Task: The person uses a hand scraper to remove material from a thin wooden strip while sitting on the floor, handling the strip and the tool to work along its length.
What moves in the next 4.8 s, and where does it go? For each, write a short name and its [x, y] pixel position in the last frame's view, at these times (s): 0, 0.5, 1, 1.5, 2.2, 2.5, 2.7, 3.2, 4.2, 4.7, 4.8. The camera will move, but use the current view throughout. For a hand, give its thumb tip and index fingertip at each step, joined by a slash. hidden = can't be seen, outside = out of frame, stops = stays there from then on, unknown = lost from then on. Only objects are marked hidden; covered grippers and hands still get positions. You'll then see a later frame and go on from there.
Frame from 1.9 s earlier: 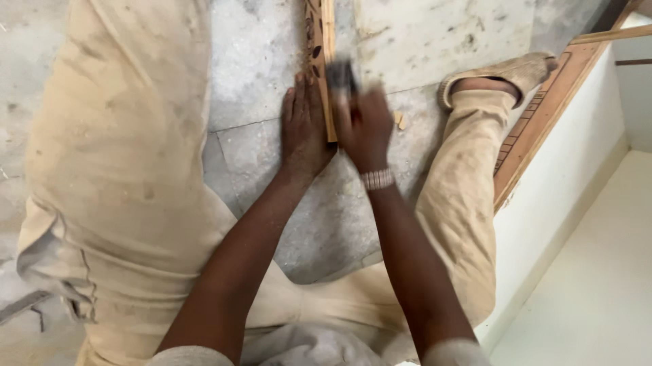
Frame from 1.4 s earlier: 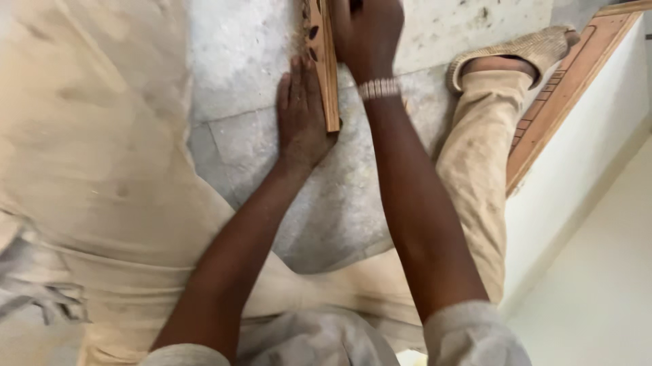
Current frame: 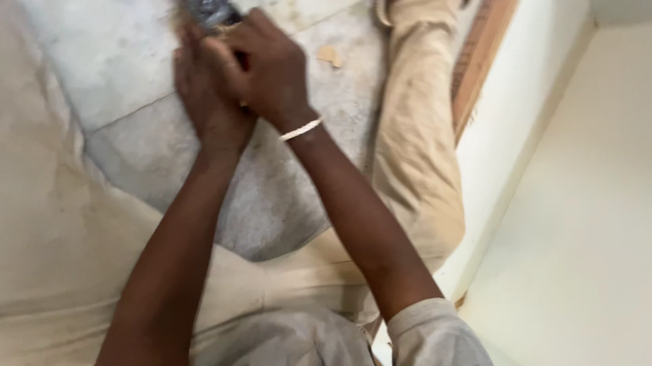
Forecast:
long plywood strip with one white face: [183, 14] outside hidden hidden outside outside outside outside outside outside outside
small black and red hand plane: [216, 16] [231, 30] outside outside outside [261, 65] [258, 55] outside outside outside outside
left hand: [258, 69]/[214, 25] [260, 68]/[220, 25] [263, 30]/outside [263, 31]/outside [252, 16]/outside [252, 35]/outside [254, 34]/outside [259, 46]/outside [248, 25]/outside [249, 38]/outside [249, 33]/outside
right hand: [212, 46]/[228, 46] [222, 71]/[238, 57] [220, 18]/[232, 1] [223, 23]/outside [239, 20]/outside [254, 74]/[272, 34] [251, 74]/[269, 36] outside outside unknown

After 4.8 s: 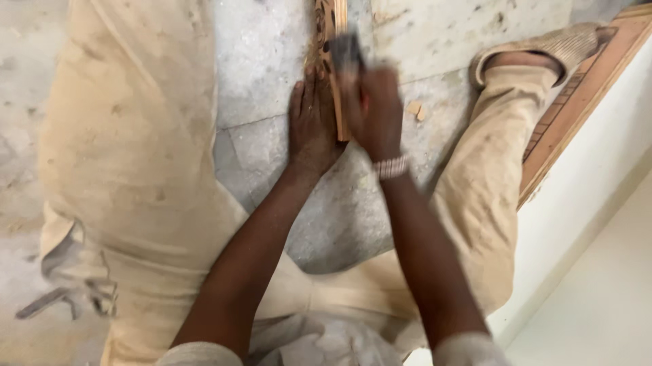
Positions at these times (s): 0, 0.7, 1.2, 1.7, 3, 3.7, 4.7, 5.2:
long plywood strip with one white face: [329, 28] outside outside outside outside outside outside [350, 5]
small black and red hand plane: [348, 61] [348, 122] [340, 14] hidden hidden hidden [359, 67] [355, 50]
left hand: [347, 119]/[320, 74] [347, 123]/[325, 75] [345, 127]/[321, 75] [348, 131]/[323, 74] [355, 135]/[334, 79] [352, 134]/[333, 78] [362, 126]/[341, 76] [364, 143]/[343, 82]
right hand: [347, 86]/[358, 96] [339, 127]/[348, 124] [333, 35]/[347, 50] outside unknown

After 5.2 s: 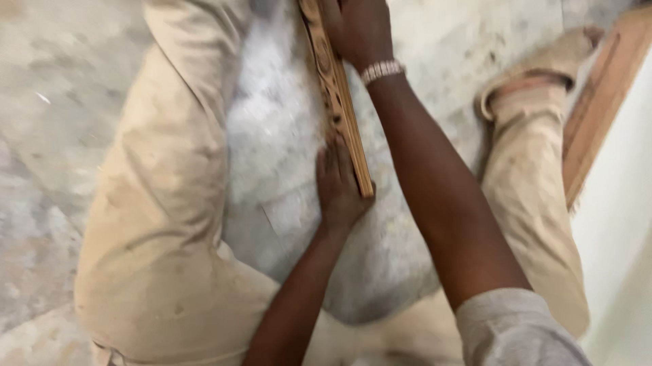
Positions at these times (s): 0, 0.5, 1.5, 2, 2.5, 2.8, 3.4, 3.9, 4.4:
long plywood strip with one white face: [331, 81] [356, 176] [358, 126] [355, 133] [361, 147] [363, 131] [340, 63] [356, 16] [354, 83]
small black and red hand plane: [348, 136] [348, 139] [400, 197] [388, 123] [398, 164] [405, 192] [413, 202] [407, 216] [415, 247]
left hand: [373, 187]/[340, 143] [372, 169]/[340, 130] [377, 165]/[342, 126] [380, 169]/[341, 129] [372, 163]/[342, 122] [375, 155]/[341, 126] [365, 146]/[337, 110] [375, 170]/[350, 133] [373, 181]/[350, 146]

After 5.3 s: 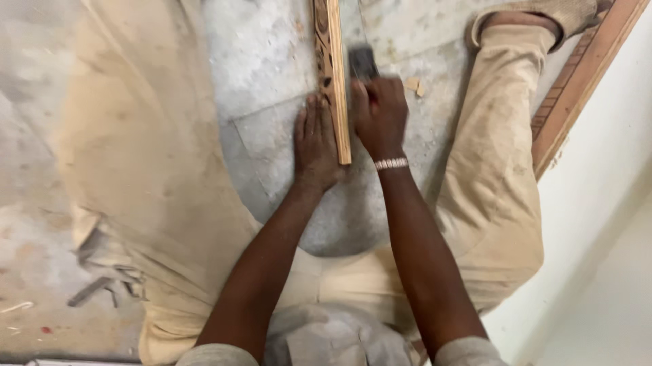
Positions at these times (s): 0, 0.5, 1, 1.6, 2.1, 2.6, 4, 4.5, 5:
long plywood strip with one white face: [332, 66] outside outside outside outside [460, 7] [495, 155] [511, 153] [476, 196]
small black and red hand plane: [365, 73] [394, 123] [423, 143] [423, 143] [423, 143] [423, 143] hidden hidden hidden
left hand: [351, 159]/[321, 103] [336, 125]/[342, 93] [339, 95]/[344, 86] [331, 76]/[327, 83] [357, 100]/[332, 79] [389, 147]/[364, 90] [423, 163]/[421, 106] [415, 151]/[418, 102] [411, 145]/[426, 107]
right hand: [358, 87]/[366, 94] [352, 126]/[366, 108] [333, 165]/[347, 130] [324, 172]/[341, 161] [316, 173]/[331, 162] [321, 167]/[330, 150] [331, 157]/[360, 121] [421, 151]/[436, 143] [463, 193]/[466, 174]

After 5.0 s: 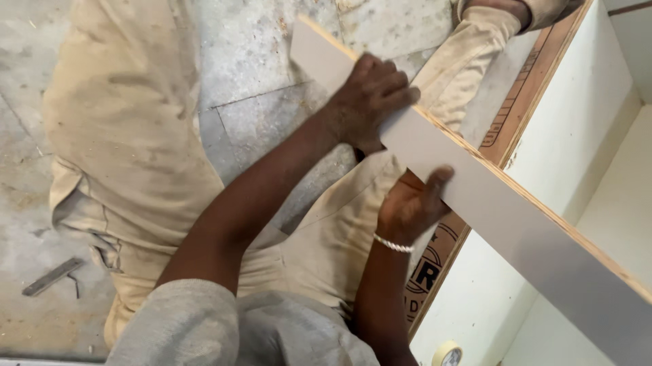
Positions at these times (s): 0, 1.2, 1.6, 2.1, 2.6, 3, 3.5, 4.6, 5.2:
long plywood strip with one white face: [464, 178] [404, 156] [399, 146] [384, 132] [376, 126] [378, 105] [356, 59] [333, 15] [315, 15]
left hand: [397, 135]/[411, 94] [396, 70]/[358, 42] [400, 58]/[363, 33] [375, 44]/[366, 25] [371, 49]/[368, 53] outside [340, 53]/[354, 55] [328, 72]/[356, 72] outside/[324, 2]
right hand: [452, 173]/[453, 156] [376, 114]/[383, 102] [376, 102]/[364, 87] [374, 107]/[356, 85] [371, 83]/[350, 69] [361, 88]/[347, 71] [350, 71]/[358, 44] [336, 44]/outside [318, 129]/[350, 53]

